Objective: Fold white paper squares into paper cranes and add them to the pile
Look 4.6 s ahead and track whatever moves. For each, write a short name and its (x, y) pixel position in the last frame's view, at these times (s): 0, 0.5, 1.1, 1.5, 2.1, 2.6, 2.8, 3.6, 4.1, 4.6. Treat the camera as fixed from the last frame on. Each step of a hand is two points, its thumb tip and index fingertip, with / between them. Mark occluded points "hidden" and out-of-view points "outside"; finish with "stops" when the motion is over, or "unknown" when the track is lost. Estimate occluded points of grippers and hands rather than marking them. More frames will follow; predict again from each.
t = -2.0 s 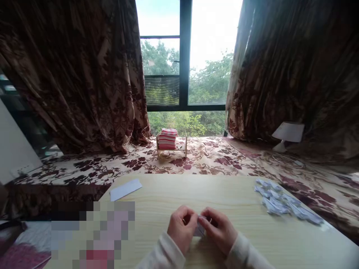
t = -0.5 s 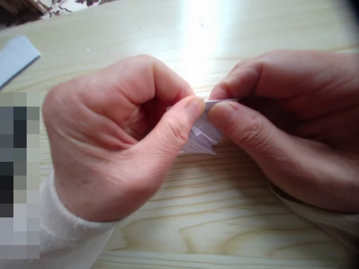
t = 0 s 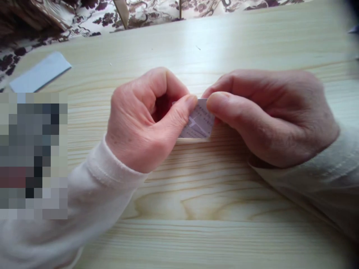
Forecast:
small folded white paper: (199, 121) (195, 117) (191, 108) (191, 111) (179, 127) (176, 153) (173, 138) (167, 178) (171, 170) (167, 176)
left hand: (198, 96)/(190, 112) (198, 95)/(187, 109) (183, 82)/(183, 107) (185, 86)/(182, 104) (159, 112)/(161, 104) (146, 153)/(150, 132) (150, 135)/(152, 116) (133, 195)/(145, 163) (153, 187)/(159, 164) (151, 195)/(158, 168)
right hand: (209, 98)/(206, 123) (204, 96)/(200, 111) (206, 86)/(200, 104) (202, 90)/(198, 102) (199, 99)/(198, 95) (191, 149)/(190, 132) (186, 132)/(186, 117) (171, 172)/(170, 153) (173, 164)/(171, 151) (171, 167)/(169, 152)

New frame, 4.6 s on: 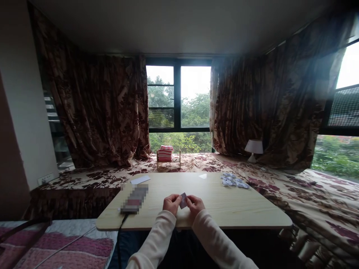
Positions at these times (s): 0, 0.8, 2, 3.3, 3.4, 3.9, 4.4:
small folded white paper: (183, 200) (186, 204) (185, 208) (186, 201) (185, 201) (186, 206) (186, 207)

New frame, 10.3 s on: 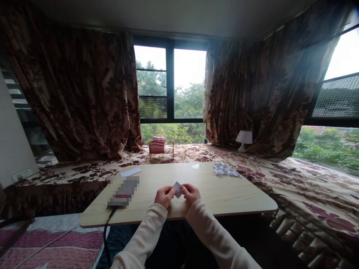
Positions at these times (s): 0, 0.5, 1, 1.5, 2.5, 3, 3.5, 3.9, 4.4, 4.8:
right hand: (180, 185)/(180, 184) (181, 186)/(180, 188) (181, 186)/(180, 189) (181, 185)/(180, 188) (179, 188)/(180, 187) (179, 189)/(180, 189) (180, 187)/(180, 189) (181, 191)/(179, 191) (181, 194)/(177, 191) (179, 193)/(175, 193)

